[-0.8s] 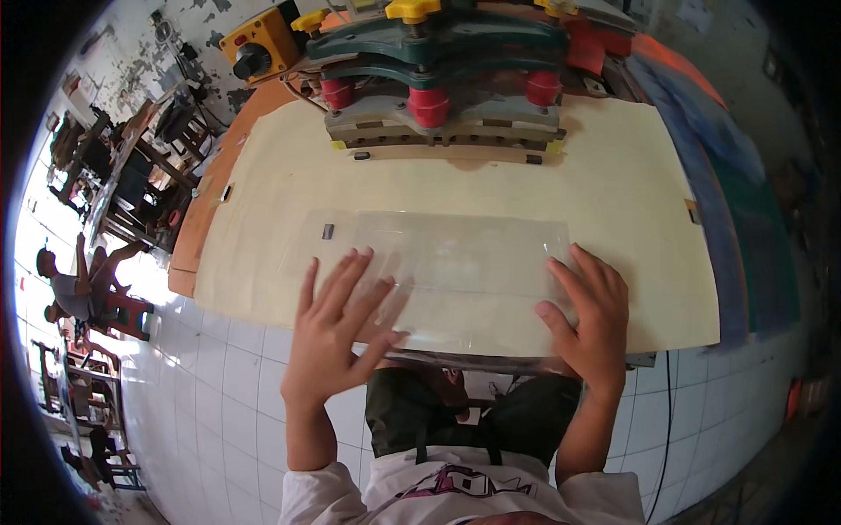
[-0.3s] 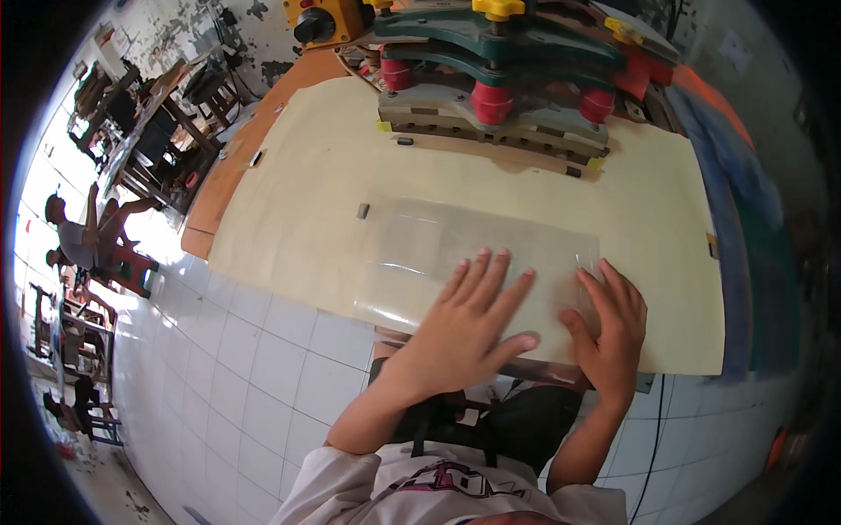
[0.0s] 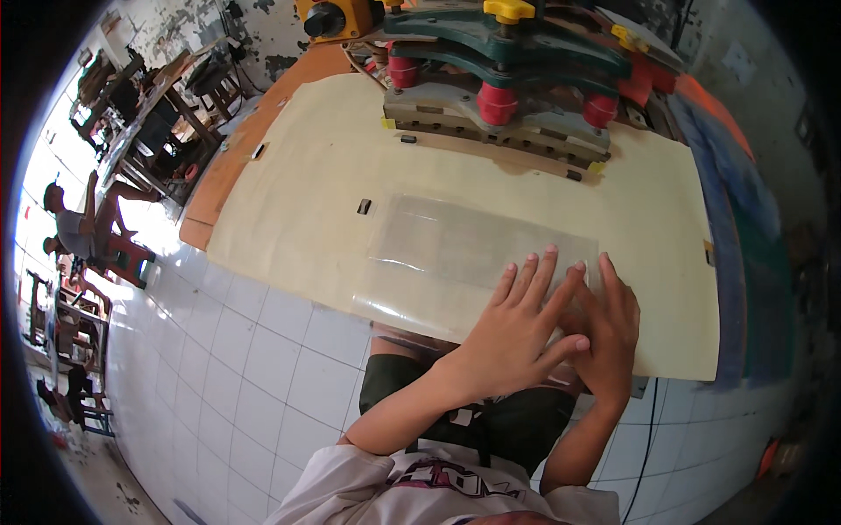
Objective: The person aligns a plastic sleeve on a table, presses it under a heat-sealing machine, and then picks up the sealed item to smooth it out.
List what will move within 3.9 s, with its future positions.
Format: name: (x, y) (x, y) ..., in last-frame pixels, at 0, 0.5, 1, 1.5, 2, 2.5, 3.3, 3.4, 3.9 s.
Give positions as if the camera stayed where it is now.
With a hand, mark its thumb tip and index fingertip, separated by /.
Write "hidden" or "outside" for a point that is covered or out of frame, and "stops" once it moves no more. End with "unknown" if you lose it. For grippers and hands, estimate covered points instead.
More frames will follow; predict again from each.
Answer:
clear plastic sleeve: (478, 280) (478, 280) (478, 280) (478, 280) (484, 282) (484, 285) (532, 298) (562, 295) (753, 262)
left hand: (581, 343)/(572, 265) (581, 355)/(582, 275) (469, 277)/(445, 237) unknown
right hand: (562, 316)/(575, 277) (564, 317)/(573, 291) (581, 315)/(586, 296) (585, 304)/(601, 271) (594, 226)/(593, 221) (570, 235)/(574, 237) (630, 282)/(622, 281) (672, 283)/(663, 282) (819, 258)/(811, 259)

